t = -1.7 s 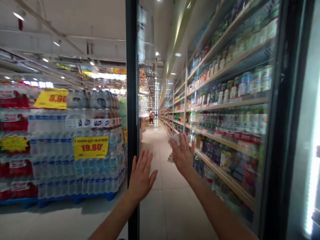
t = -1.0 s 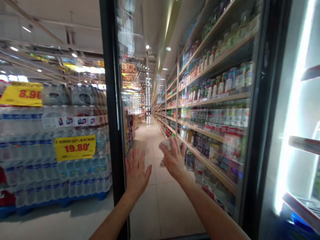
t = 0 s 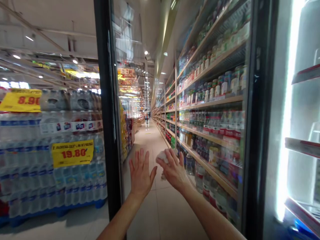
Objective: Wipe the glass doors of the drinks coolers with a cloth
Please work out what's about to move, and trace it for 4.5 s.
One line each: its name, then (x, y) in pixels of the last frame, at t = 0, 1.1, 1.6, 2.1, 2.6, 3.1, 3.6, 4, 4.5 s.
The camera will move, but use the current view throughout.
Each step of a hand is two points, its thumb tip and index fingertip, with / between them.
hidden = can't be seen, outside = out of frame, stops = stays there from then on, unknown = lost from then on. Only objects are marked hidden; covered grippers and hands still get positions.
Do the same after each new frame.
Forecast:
white cloth: (164, 161) (213, 148) (198, 151) (191, 150) (175, 150) (176, 150) (163, 153) (177, 142) (187, 138)
left hand: (154, 165)/(148, 152) (165, 164)/(162, 151) (164, 165)/(162, 152) (164, 165)/(161, 152) (163, 166)/(160, 153) (155, 165)/(151, 151) (150, 163)/(145, 149) (149, 164)/(142, 150) (148, 164)/(142, 151)
right hand: (166, 164)/(160, 158) (209, 153)/(210, 143) (197, 156)/(193, 147) (191, 155)/(186, 147) (177, 155)/(171, 148) (172, 156)/(166, 149) (167, 157)/(160, 150) (174, 148)/(172, 138) (181, 144)/(182, 134)

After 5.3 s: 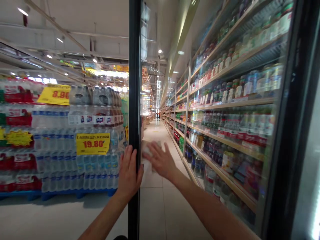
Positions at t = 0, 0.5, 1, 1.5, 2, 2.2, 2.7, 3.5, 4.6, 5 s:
white cloth: (149, 151) (163, 128) (185, 127) (207, 123) (213, 120) (254, 116) (206, 114) (255, 99) (188, 101) (194, 111)
left hand: (141, 164)/(137, 150) (149, 153)/(144, 139) (166, 140)/(160, 125) (173, 133)/(165, 117) (174, 126)/(166, 110) (172, 127)/(165, 111) (169, 123)/(161, 108) (167, 123)/(158, 107) (188, 109)/(192, 98) (196, 120)/(199, 107)
right hand: (151, 159)/(145, 153) (164, 135)/(159, 127) (185, 134)/(180, 124) (205, 132)/(201, 122) (212, 128)/(208, 118) (247, 121)/(251, 110) (205, 123)/(200, 113) (246, 102)/(252, 92) (219, 112)/(226, 97) (226, 115)/(232, 103)

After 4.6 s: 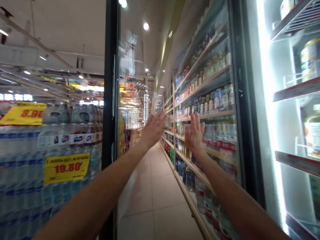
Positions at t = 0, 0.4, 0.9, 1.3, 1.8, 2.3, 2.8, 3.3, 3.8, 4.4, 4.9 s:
white cloth: (162, 119) (168, 128) (155, 108) (134, 98) (150, 109) (139, 129) (145, 146) (159, 139) (176, 137) (184, 134) (204, 135)
left hand: (162, 126)/(165, 116) (171, 135)/(172, 124) (161, 120)/(161, 109) (143, 102)/(141, 92) (156, 117)/(156, 106) (141, 138)/(145, 127) (141, 158)/(148, 149) (157, 151)/(164, 142) (173, 147)/(180, 139) (182, 143)/(188, 135) (203, 141)/(209, 135)
right hand: (188, 127)/(192, 114) (196, 129)/(199, 118) (197, 129)/(199, 119) (197, 129)/(200, 119) (198, 131)/(200, 121) (186, 144)/(185, 134) (177, 157)/(174, 145) (191, 160)/(190, 147) (204, 163)/(204, 150) (211, 162)/(211, 149) (229, 165)/(232, 152)

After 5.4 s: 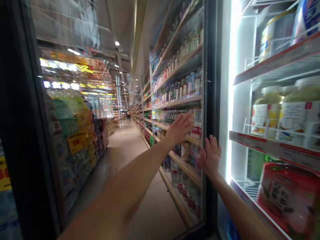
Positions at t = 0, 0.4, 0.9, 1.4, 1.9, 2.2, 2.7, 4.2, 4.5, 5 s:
white cloth: (188, 122) (188, 138) (170, 118) (154, 129) (138, 134) (127, 176) (106, 186) (143, 117) (126, 90) (168, 96)
left hand: (188, 130)/(193, 124) (184, 145)/(192, 143) (168, 127)/(177, 121) (149, 139)/(160, 133) (132, 145)/(144, 138) (118, 178)/(131, 173) (96, 191)/(110, 184) (141, 123)/(149, 115) (133, 99)/(136, 86) (170, 104)/(174, 96)
right hand: (204, 149)/(206, 138) (209, 147)/(211, 136) (191, 138)/(194, 126) (181, 137)/(182, 125) (163, 141)/(163, 127) (154, 145)/(153, 131) (145, 144)/(143, 130) (160, 127)/(162, 114) (179, 124)/(182, 112) (197, 122)/(201, 111)

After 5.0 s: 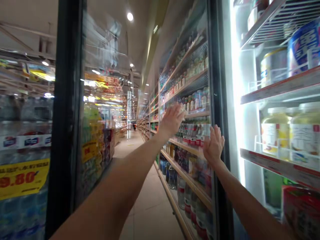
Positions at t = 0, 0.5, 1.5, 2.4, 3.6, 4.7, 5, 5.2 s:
white cloth: (179, 113) (196, 133) (168, 155) (117, 155) (128, 164) (137, 112) (159, 150) (138, 111)
left hand: (180, 120)/(184, 113) (197, 140)/(203, 136) (162, 164)/(172, 158) (113, 167)/(123, 159) (120, 168)/(132, 161) (140, 124)/(146, 115) (153, 156)/(163, 154) (145, 123)/(150, 114)
right hand: (207, 137)/(209, 127) (219, 138)/(222, 127) (189, 154)/(190, 142) (157, 160)/(156, 147) (146, 156)/(143, 143) (168, 149)/(168, 136) (170, 150)/(170, 137) (174, 150)/(174, 138)

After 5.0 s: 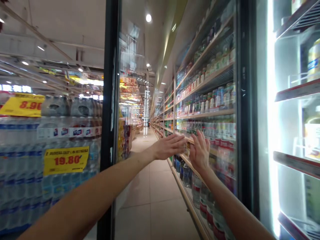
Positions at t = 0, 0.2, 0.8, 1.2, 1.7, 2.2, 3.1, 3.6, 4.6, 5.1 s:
white cloth: (182, 145) (163, 107) (185, 125) (172, 121) (174, 130) (185, 130) (215, 141) (221, 148) (209, 160) (212, 168)
left hand: (176, 150)/(185, 148) (169, 118)/(174, 110) (181, 131)/(186, 120) (159, 146)/(156, 131) (160, 144)/(156, 129) (159, 144)/(157, 131) (164, 156)/(162, 143) (165, 157)/(163, 143) (166, 173)/(165, 160) (167, 182)/(166, 169)
right hand: (192, 145)/(192, 133) (196, 145)/(196, 133) (193, 144)/(192, 132) (172, 129)/(170, 119) (175, 138)/(171, 129) (186, 139)/(181, 130) (208, 148)/(209, 138) (215, 154)/(217, 143) (203, 169)/(203, 157) (206, 176)/(206, 164)

